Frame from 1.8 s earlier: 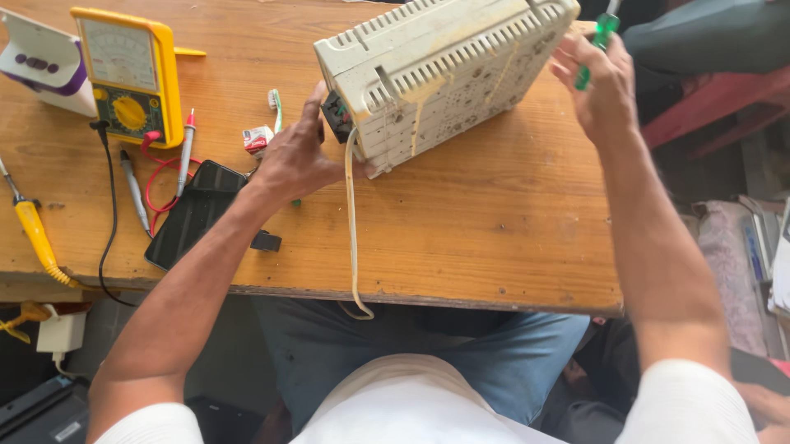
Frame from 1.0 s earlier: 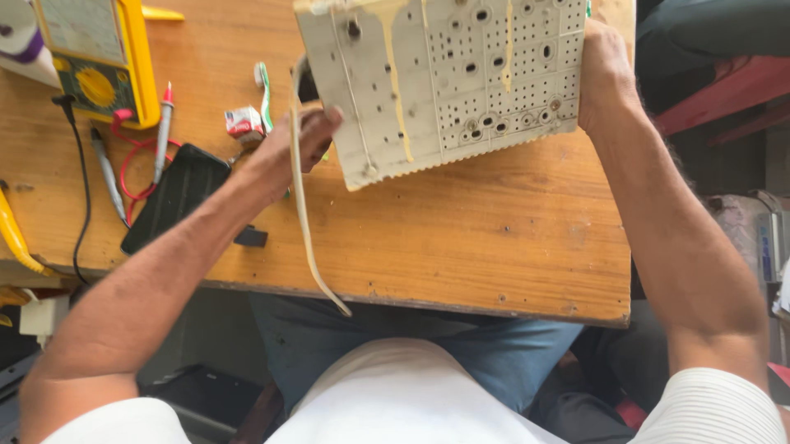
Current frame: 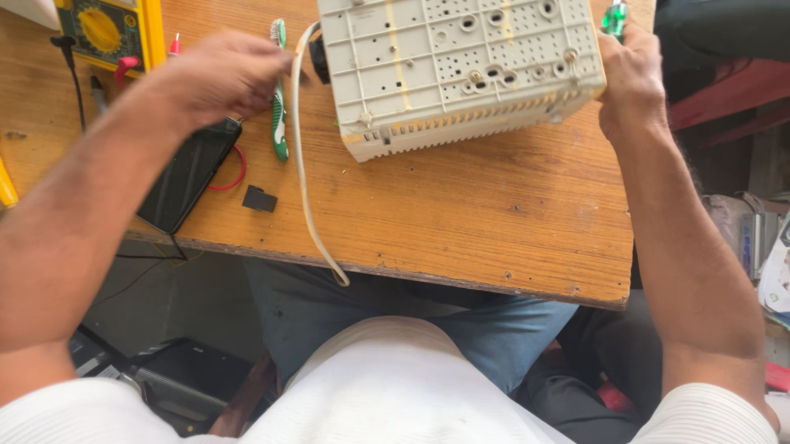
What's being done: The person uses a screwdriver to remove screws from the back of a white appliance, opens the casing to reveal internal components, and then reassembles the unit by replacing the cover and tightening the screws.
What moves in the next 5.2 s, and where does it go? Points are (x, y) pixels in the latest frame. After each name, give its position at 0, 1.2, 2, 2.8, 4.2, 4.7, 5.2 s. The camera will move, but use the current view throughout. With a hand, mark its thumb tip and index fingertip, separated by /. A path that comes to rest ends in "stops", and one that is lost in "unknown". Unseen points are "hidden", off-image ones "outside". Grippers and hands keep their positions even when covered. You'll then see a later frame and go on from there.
long screwdriver with green handle and yellow shaft: (616, 10) (717, 18) (724, 26) (720, 7) (726, 116) (625, 108) (587, 94)
small metal screw: hidden hidden (443, 45) (443, 50) (484, 132) (415, 152) (407, 158)
left hand: (289, 55)/(301, 79) (430, 39)/(440, 49) (427, 23)/(443, 58) (432, 26)/(444, 58) (413, 13)/(443, 31) stops
right hand: (598, 30)/(592, 34) (711, 18)/(701, 10) (762, 75)/(724, 50) outside/(746, 18) (704, 50)/(675, 56) (629, 122)/(625, 103) (552, 112)/(556, 79)

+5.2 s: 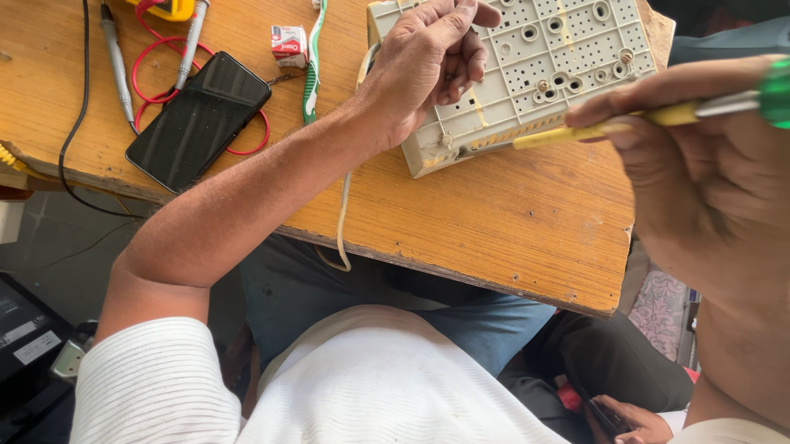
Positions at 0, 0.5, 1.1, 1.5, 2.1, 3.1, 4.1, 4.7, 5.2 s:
long screwdriver with green handle and yellow shaft: (660, 118) (594, 130) (640, 216) (719, 157) (743, 144) (725, 148) (673, 149) (643, 182) (606, 175)
small metal screw: (463, 152) (465, 154) (465, 155) (475, 134) (475, 122) (472, 134) (467, 152) (464, 159) (466, 162)
left hand: (468, 5)/(493, 27) (468, 14)/(492, 39) (477, 117)/(476, 118) (465, 162)/(485, 123) (467, 136)/(474, 131) (466, 147)/(476, 132) (465, 126)/(480, 123) (463, 115)/(482, 114) (460, 112)/(476, 114)
right hand: (620, 130)/(634, 99) (543, 142)/(575, 139) (603, 209)/(618, 183) (753, 174)/(733, 144) (749, 144)/(670, 117) (750, 155)/(691, 145) (638, 169)/(649, 133) (600, 189)/(631, 161) (562, 175)/(570, 153)

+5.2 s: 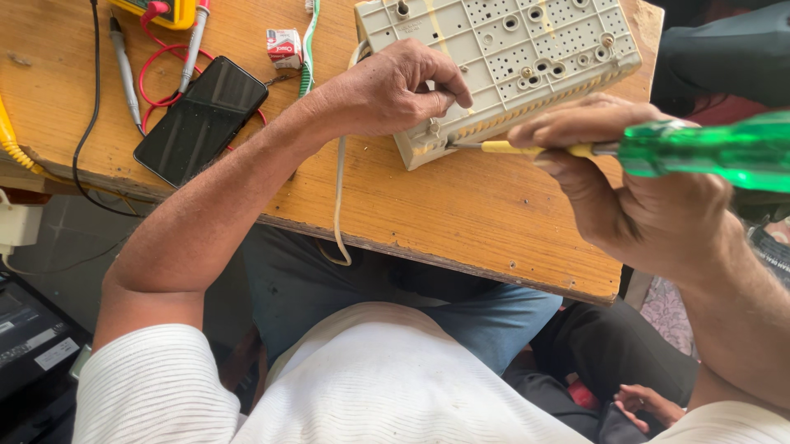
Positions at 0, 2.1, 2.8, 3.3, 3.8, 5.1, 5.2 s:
long screwdriver with green handle and yellow shaft: (586, 149) (471, 101) (526, 99) (506, 102) (528, 77) (514, 91) (515, 98)
left hand: (452, 105)/(468, 106) (460, 136)/(465, 122) (451, 152)/(456, 134) (448, 151)/(455, 135) (445, 149)/(447, 135) (441, 150)/(452, 119) (434, 151)/(431, 95)
right hand: (544, 153)/(549, 129) (484, 78)/(495, 97) (491, 113)/(488, 108) (461, 115)/(492, 116) (486, 100)/(478, 88) (463, 106)/(475, 105) (470, 111)/(479, 103)

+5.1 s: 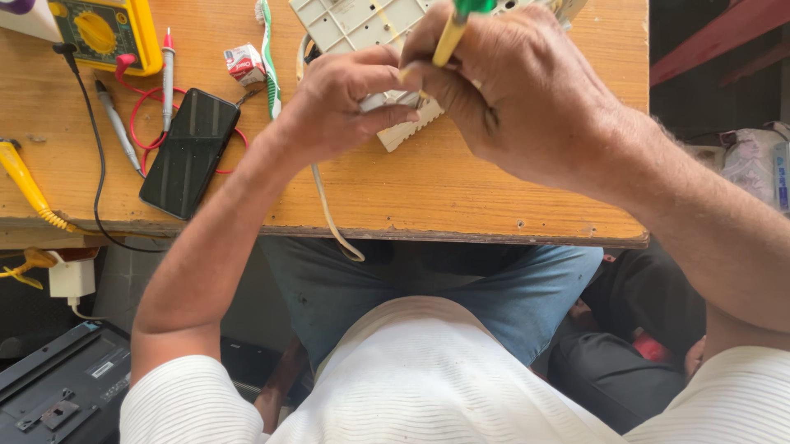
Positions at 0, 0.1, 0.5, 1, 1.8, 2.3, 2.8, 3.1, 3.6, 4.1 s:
off-white plastic appliance with cord: (432, 31) (432, 31) (442, 11) outside outside outside outside outside outside outside
long screwdriver with green handle and yellow shaft: (451, 37) (454, 44) (434, 14) outside outside outside outside outside outside outside
left hand: (419, 121)/(422, 86) (414, 125)/(396, 69) (383, 128)/(364, 69) (380, 111)/(369, 54) (388, 113)/(372, 54) (406, 120)/(381, 62) (385, 119)/(374, 68) stops
right hand: (403, 69)/(416, 64) (411, 71)/(419, 61) (404, 62)/(401, 58) (389, 15)/outside outside outside (399, 19)/(387, 29) (398, 25)/(389, 23) (405, 27)/(396, 26) (399, 24)/(394, 18)

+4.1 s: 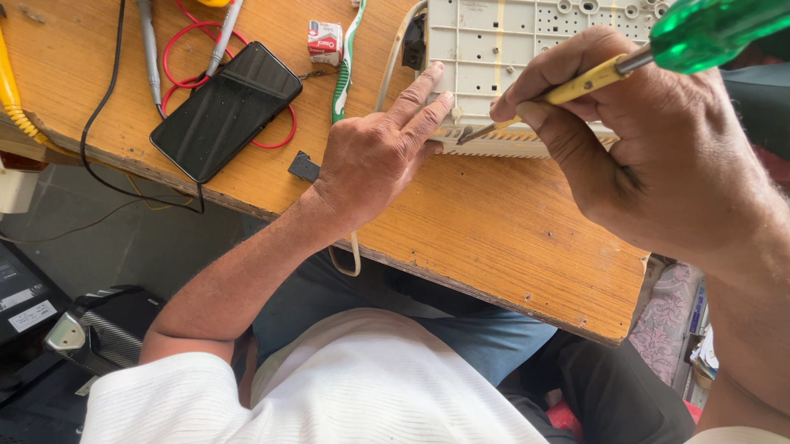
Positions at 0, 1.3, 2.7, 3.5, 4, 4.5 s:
long screwdriver with green handle and yellow shaft: (595, 78) (591, 65) (603, 63) (631, 73) (566, 100) (607, 81)
right hand: (537, 104)/(539, 100) (513, 91)/(542, 94) (521, 93)/(545, 92) (537, 98)/(559, 96) (486, 108)/(508, 118) (523, 95)/(531, 100)

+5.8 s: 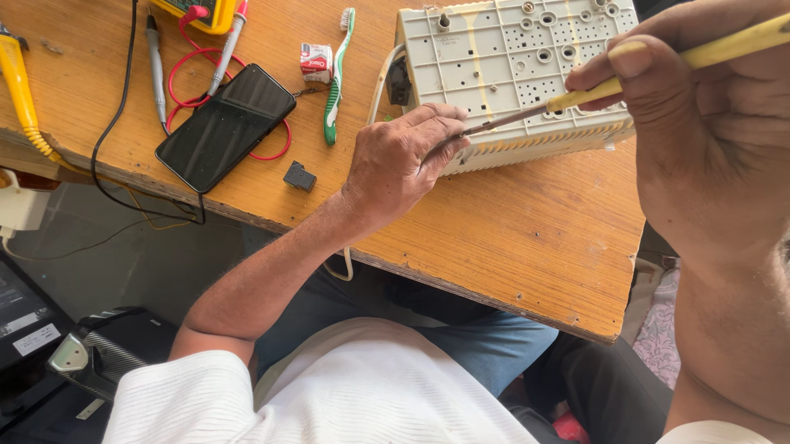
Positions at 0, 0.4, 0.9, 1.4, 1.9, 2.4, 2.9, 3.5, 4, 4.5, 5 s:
long screwdriver with green handle and yellow shaft: (710, 54) (705, 58) (689, 82) (704, 82) (673, 91) (616, 71) (583, 74) (558, 82) (578, 78) (572, 89) (575, 80)
left hand: (464, 146)/(463, 134) (464, 148)/(462, 136) (461, 150)/(458, 138) (459, 171)/(457, 133) (436, 162)/(453, 118) (438, 166)/(458, 117) (439, 166)/(459, 119) (438, 167)/(458, 118) (438, 165)/(458, 116) (439, 163)/(458, 117) (490, 153)/(488, 131)
right hand: (607, 78)/(617, 71) (610, 76)/(619, 65) (585, 102)/(596, 68) (601, 99)/(608, 75) (566, 113)/(578, 91) (510, 103)/(525, 98) (491, 105)/(513, 98) (481, 116)/(500, 112) (492, 101)/(503, 102) (484, 108)/(498, 113) (486, 101)/(513, 118)

